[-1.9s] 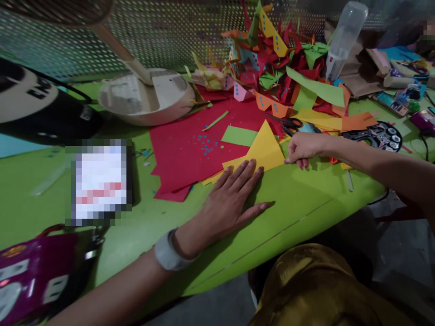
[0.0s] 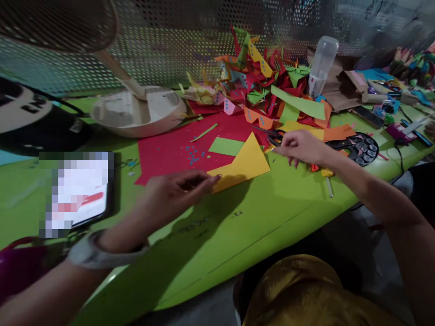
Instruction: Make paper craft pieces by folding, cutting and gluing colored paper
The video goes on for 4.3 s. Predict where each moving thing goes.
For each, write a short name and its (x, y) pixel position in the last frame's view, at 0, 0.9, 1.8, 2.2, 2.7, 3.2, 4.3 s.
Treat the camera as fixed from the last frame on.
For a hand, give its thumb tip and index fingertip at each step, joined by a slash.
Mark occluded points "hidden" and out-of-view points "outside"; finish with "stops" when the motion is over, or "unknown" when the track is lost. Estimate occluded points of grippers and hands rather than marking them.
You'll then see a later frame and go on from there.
orange utility knife: (313, 166) (316, 153) (285, 175) (284, 178) (282, 180) (286, 177) (277, 181)
left hand: (220, 181)/(215, 186) (244, 220)/(249, 182) unknown
right hand: (272, 151)/(284, 154) (313, 149)/(321, 152) (291, 179)/(282, 172) (296, 179)/(285, 176) (291, 184)/(279, 179) (297, 180)/(286, 175) (292, 184)/(275, 183)

